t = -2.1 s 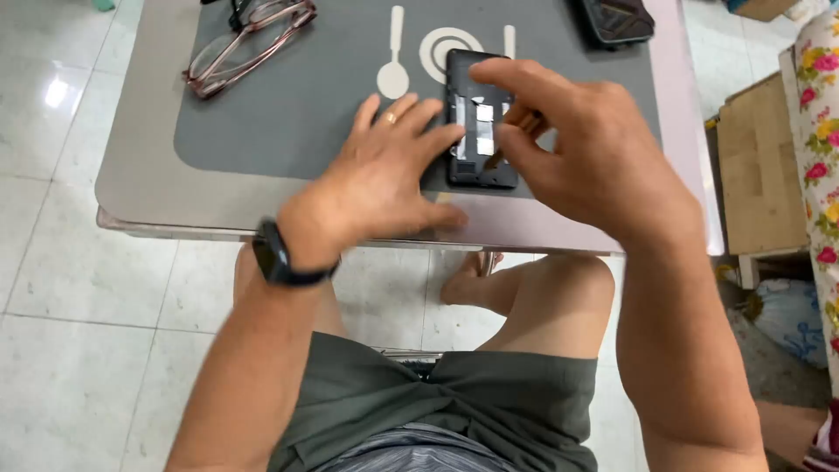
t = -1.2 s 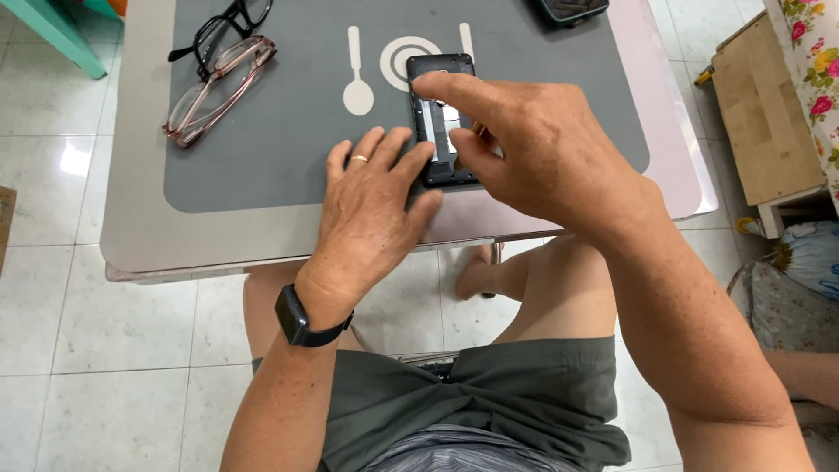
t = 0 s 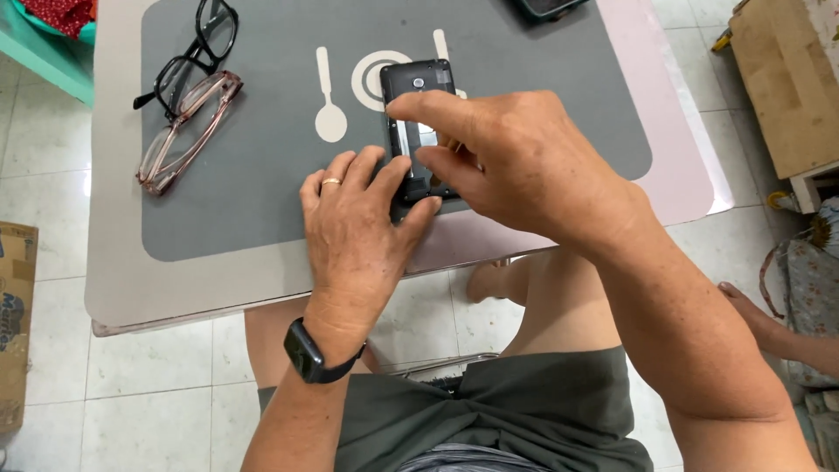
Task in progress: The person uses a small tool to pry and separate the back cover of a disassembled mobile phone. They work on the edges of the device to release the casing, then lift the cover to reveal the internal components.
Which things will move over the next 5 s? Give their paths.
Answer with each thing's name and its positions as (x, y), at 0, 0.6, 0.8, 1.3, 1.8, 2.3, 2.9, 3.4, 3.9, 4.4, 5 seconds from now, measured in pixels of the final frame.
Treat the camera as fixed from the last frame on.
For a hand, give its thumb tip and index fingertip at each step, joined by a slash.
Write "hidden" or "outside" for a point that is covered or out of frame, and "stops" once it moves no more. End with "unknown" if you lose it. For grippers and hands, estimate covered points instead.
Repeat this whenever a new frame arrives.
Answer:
small brass-colored screwdriver: (448, 155) (480, 157) (488, 159) (485, 157) (486, 158) (483, 154) (480, 150) (469, 160) (482, 148) stops
left hand: (430, 198)/(406, 168) (428, 205)/(414, 176) (425, 199)/(413, 175) (426, 199)/(417, 176) (425, 199)/(421, 179) stops
right hand: (435, 145)/(403, 107) (483, 135)/(437, 113) (492, 136)/(446, 115) (495, 135)/(448, 116) (467, 145)/(451, 121) (480, 141)/(443, 139) (487, 141)/(429, 105) (473, 159)/(402, 137) (459, 139)/(439, 110) (486, 146)/(421, 108) (466, 121)/(432, 113)

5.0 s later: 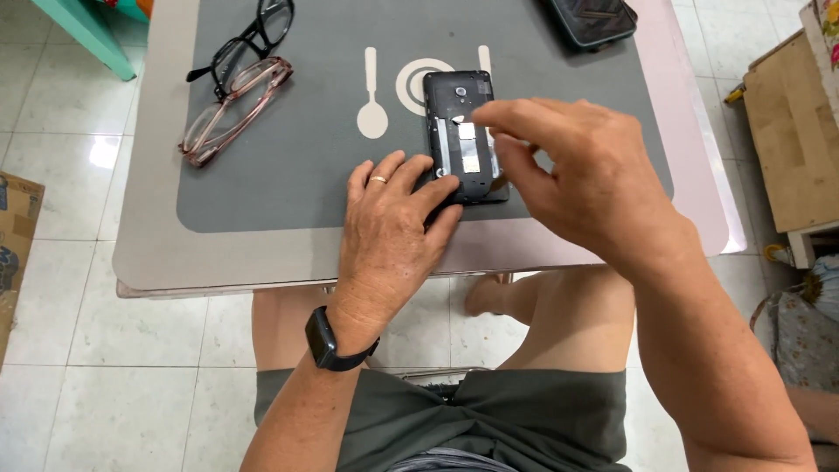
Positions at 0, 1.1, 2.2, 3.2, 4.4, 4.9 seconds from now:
right hand: (514, 134)/(483, 122) (491, 149)/(473, 133) (496, 159)/(482, 99) (512, 139)/(480, 109) (479, 155)/(473, 125) (517, 166)/(479, 111)

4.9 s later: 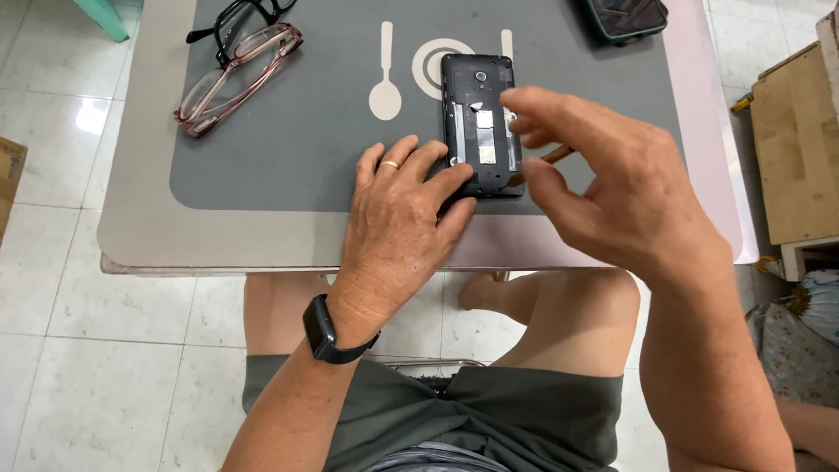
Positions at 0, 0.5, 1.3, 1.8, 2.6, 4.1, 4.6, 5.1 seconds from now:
small brass-colored screwdriver: (548, 159) (549, 157) (537, 159) (536, 159) (530, 165) (539, 160) (548, 154) (549, 160)
right hand: (541, 161)/(508, 98) (550, 157)/(515, 88) (549, 148)/(503, 114) (544, 150)/(504, 119) (532, 154)/(493, 127) (544, 155)/(503, 116) (530, 145)/(535, 79) (536, 129)/(526, 104)

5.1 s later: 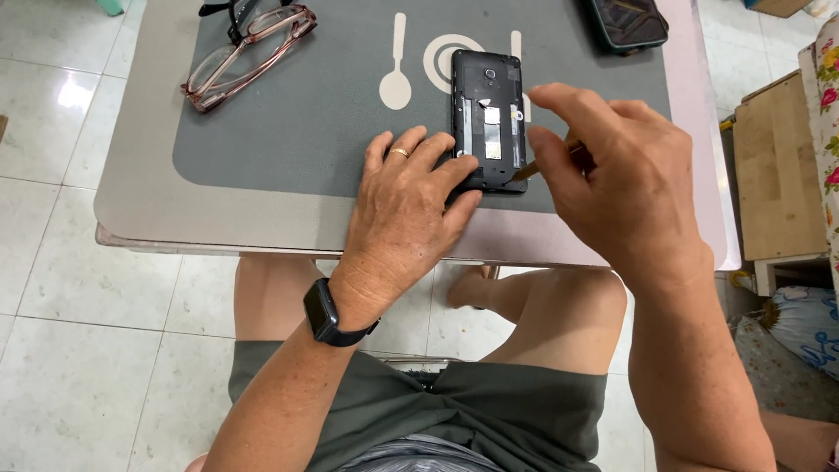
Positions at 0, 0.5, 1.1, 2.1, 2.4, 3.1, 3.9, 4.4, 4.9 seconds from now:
right hand: (546, 126)/(539, 101) (557, 139)/(524, 97) (529, 147)/(508, 113) (560, 128)/(531, 97) (540, 133)/(516, 98) (556, 131)/(525, 106) (545, 137)/(536, 105) (549, 149)/(525, 100) (559, 168)/(513, 110)

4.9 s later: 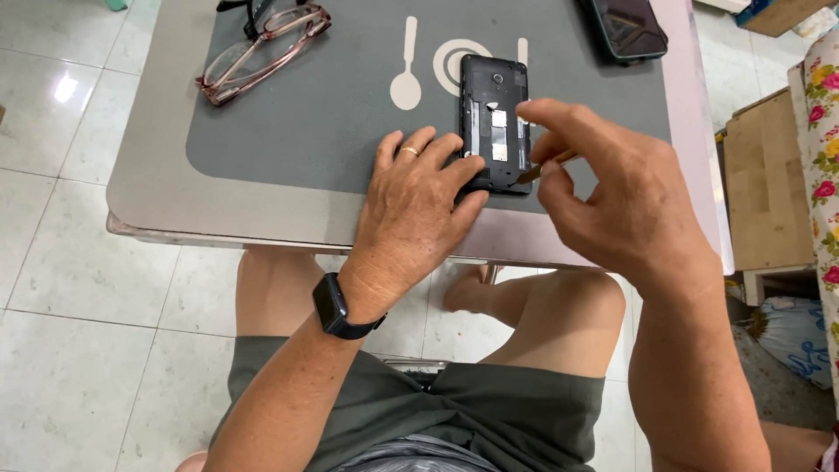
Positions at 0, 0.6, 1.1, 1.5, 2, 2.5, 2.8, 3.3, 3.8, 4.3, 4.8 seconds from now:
small brass-colored screwdriver: (556, 160) (554, 160) (553, 158) (553, 167) (559, 163) (566, 162) (584, 166) stops
right hand: (565, 170)/(524, 111) (546, 147)/(529, 111) (543, 153)/(520, 108) (542, 158)/(519, 124) (557, 147)/(539, 117) (561, 143)/(551, 113) (583, 143)/(576, 112) (586, 146)/(576, 118) (583, 145)/(576, 119) (591, 146)/(577, 118) (591, 150)/(574, 119)

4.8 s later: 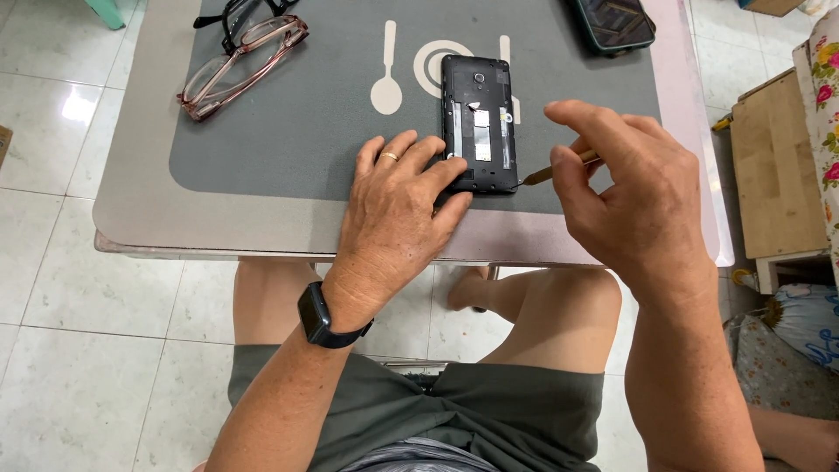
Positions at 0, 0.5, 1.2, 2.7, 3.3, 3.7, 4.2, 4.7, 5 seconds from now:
right hand: (570, 147)/(551, 116) (547, 147)/(536, 95) (545, 127)/(529, 106) (560, 133)/(544, 116) (559, 144)/(532, 113) (554, 142)/(540, 110) (538, 137)/(534, 107) (545, 138)/(544, 119) (547, 146)/(539, 113)

